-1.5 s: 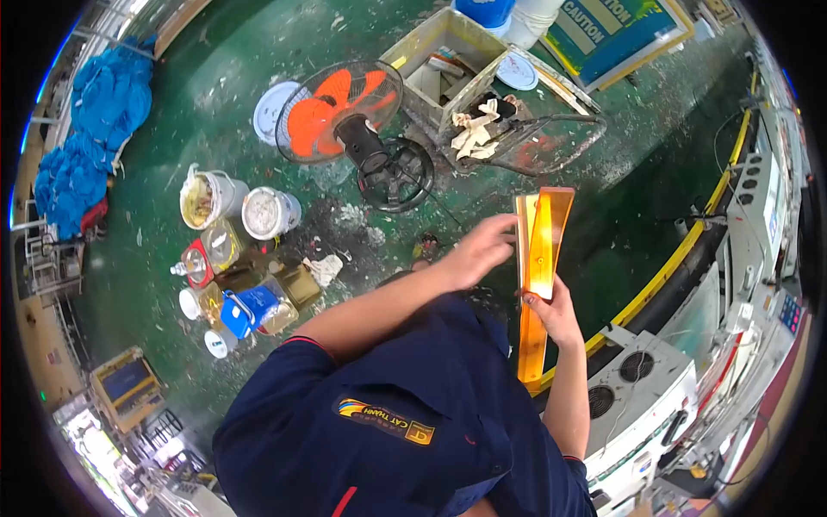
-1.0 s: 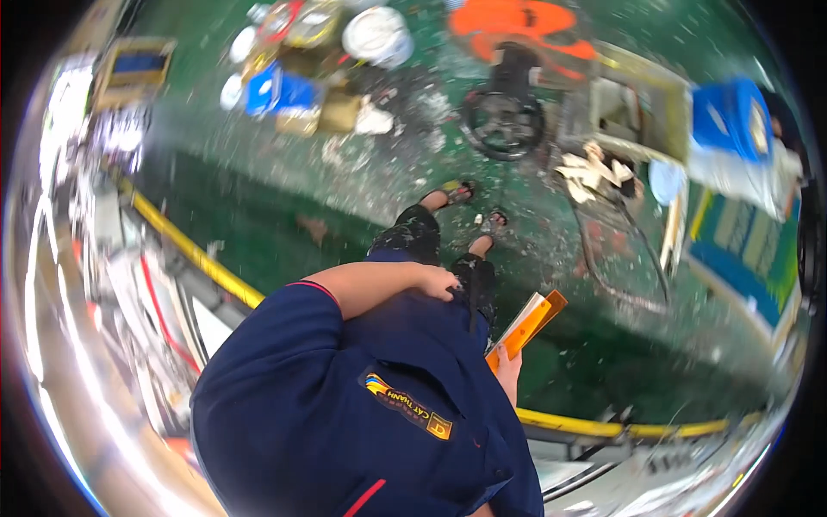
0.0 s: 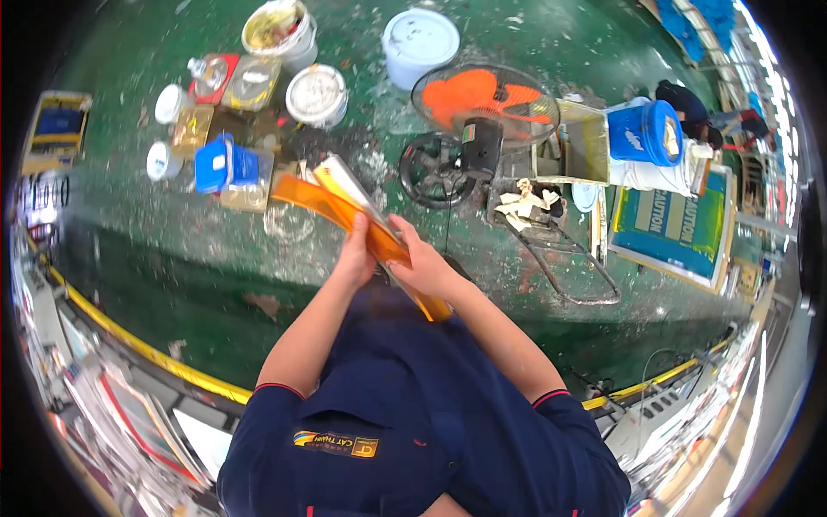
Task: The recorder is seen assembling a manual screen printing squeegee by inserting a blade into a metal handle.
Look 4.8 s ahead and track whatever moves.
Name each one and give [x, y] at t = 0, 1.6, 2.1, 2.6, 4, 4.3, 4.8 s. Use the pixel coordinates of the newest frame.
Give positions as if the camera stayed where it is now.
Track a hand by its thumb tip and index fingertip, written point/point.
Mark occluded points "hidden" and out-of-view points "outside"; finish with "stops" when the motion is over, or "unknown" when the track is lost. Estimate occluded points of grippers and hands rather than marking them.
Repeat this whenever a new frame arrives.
orange squeegee blade: [368, 233] outside outside outside outside outside [699, 40]
aluminum squeegee handle: [362, 207] outside outside outside [640, 2] outside outside
left hand: [357, 214]/[377, 212] outside outside outside [648, 6]/[637, 6] outside outside
right hand: [389, 262]/[397, 216] [522, 84]/[515, 107] [525, 30]/[525, 39] outside outside outside [672, 13]/[678, 20]

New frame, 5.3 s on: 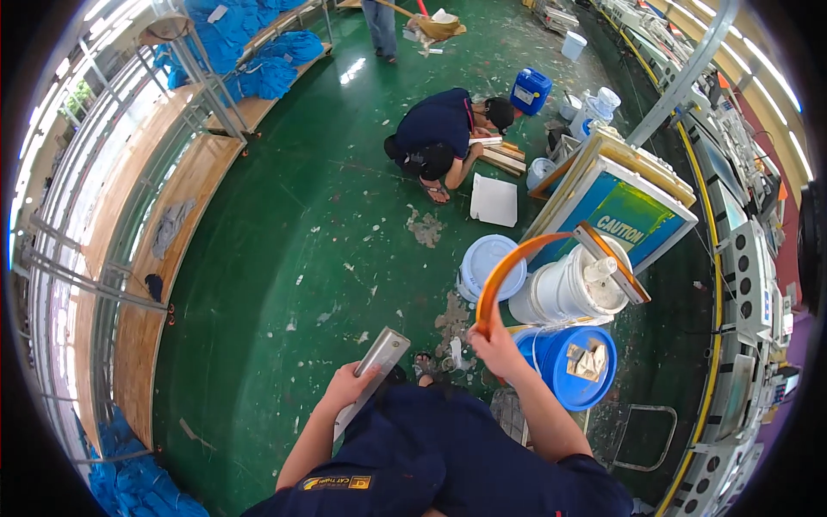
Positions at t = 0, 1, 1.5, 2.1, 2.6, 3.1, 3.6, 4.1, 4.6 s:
orange squeegee blade: [507, 262] [490, 305] [437, 471] outside outside outside outside outside outside
aluminum squeegee handle: [370, 379] [425, 303] [396, 464] outside outside outside outside outside outside
left hand: [377, 369]/[370, 373] [459, 311]/[447, 322] [418, 479]/[414, 479] outside outside outside outside outside outside
right hand: [475, 334]/[490, 293] [405, 324]/[437, 321] [365, 477]/[395, 489] outside outside outside outside unknown

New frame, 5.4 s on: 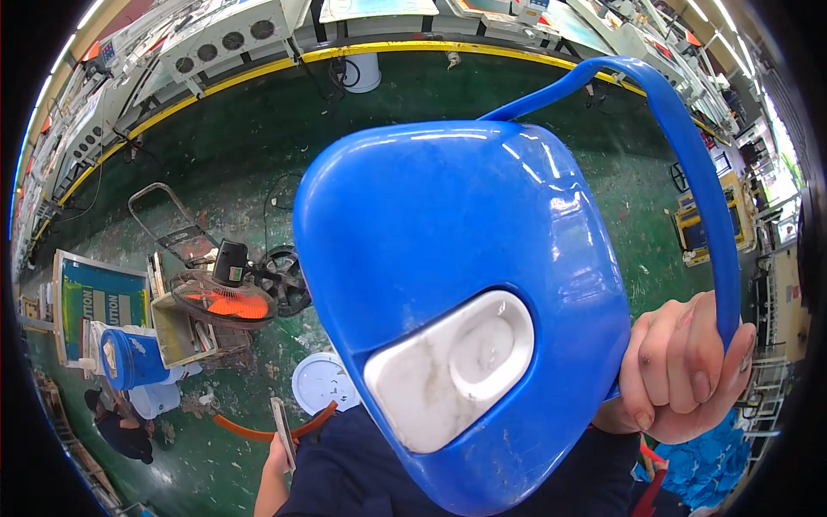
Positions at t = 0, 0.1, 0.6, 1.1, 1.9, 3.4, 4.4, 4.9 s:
orange squeegee blade: [269, 436] [271, 436] [289, 459] [328, 505] [284, 447] outside [126, 490] [97, 446]
aluminum squeegee handle: [283, 432] [285, 433] [309, 467] [348, 510] [310, 446] outside hidden [121, 497]
blue water jug with white spout cap: [465, 304] [463, 285] [447, 174] [422, 186] [366, 222] hidden hidden hidden
left hand: [275, 420]/[291, 424] [277, 420]/[293, 424] [296, 452]/[311, 457] [328, 498]/[345, 499] [285, 444]/[301, 446] outside unknown
right hand: [772, 317]/[699, 398] [767, 290]/[698, 374] [549, 140]/[547, 167] [450, 183]/[447, 189] [325, 385]/[313, 362] outside [109, 478]/[107, 475] [97, 460]/[96, 457]

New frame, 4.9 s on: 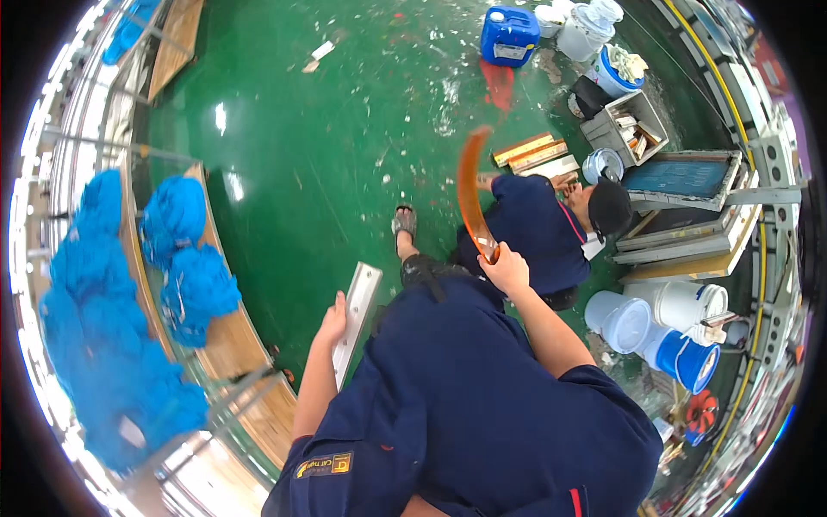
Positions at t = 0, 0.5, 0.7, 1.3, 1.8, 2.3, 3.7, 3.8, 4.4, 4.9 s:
orange squeegee blade: [469, 194] [534, 94] [550, 105] [501, 104] [501, 104] [501, 104] [501, 104] [501, 104] [489, 102] [454, 51]
aluminum squeegee handle: [353, 321] [291, 169] [329, 80] [493, 54] [496, 75] [431, 40] [395, 52] [410, 47] [446, 52] [433, 52]
left hand: [336, 293]/[342, 308] [282, 159]/[289, 185] [338, 67]/[331, 91] [499, 50]/[493, 52] [517, 78]/[509, 78] [443, 35]/[438, 35] [390, 32]/[398, 34] [408, 40]/[413, 43] [447, 51]/[446, 59] [436, 46]/[442, 54]
right hand: [480, 256]/[496, 254] [503, 104]/[516, 120] [508, 93]/[517, 108] [477, 127]/[479, 141] [448, 184]/[445, 197] [461, 172]/[465, 182] [498, 101]/[503, 104] [501, 94]/[508, 100] [493, 94]/[502, 98] [447, 56]/[451, 58]

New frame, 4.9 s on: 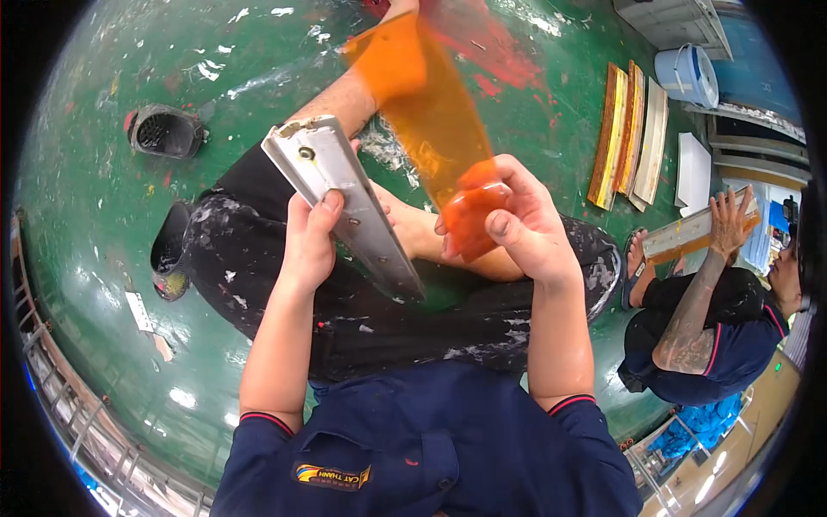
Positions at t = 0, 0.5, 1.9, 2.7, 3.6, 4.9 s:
orange squeegee blade: [433, 129] [446, 223] [654, 175] [503, 173] [517, 197] [484, 254]
aluminum squeegee handle: [346, 207] [336, 238] [563, 219] [465, 196] [481, 205] [434, 262]
left hand: [337, 190]/[353, 152] [342, 251]/[344, 184] [628, 58]/[607, 64] [358, 99]/[401, 86] [366, 93]/[411, 73] [356, 127]/[485, 92]
right hand: [487, 219]/[464, 179] [466, 259]/[445, 196] [626, 239]/[691, 147] [569, 287]/[565, 277] [560, 289]/[548, 274] [478, 373]/[441, 338]

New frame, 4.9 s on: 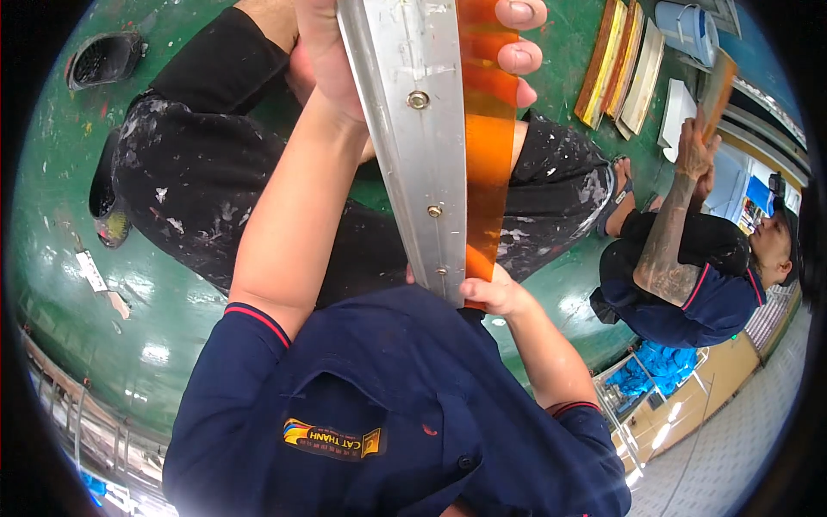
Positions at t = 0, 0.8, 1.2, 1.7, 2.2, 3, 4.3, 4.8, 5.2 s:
orange squeegee blade: [488, 136] [488, 106] [453, 104] [454, 49] [460, 8] [461, 43] [469, 5] [457, 12] [458, 12]
aluminum squeegee handle: [420, 142] [431, 113] [398, 119] [413, 53] outside [471, 25] outside outside outside
left hand: outside [382, 37]/[513, 84] [291, 15]/[476, 6] [469, 45]/[453, 37] [492, 1]/outside [493, 9]/outside [325, 71]/[301, 51] [321, 75]/[297, 57] [326, 72]/[304, 52]
right hand: [468, 292]/[416, 250] [491, 276]/[400, 239] [465, 305]/[390, 263] [462, 206]/[377, 166] [415, 233]/[361, 204] [420, 61]/[364, 76] outside outside outside

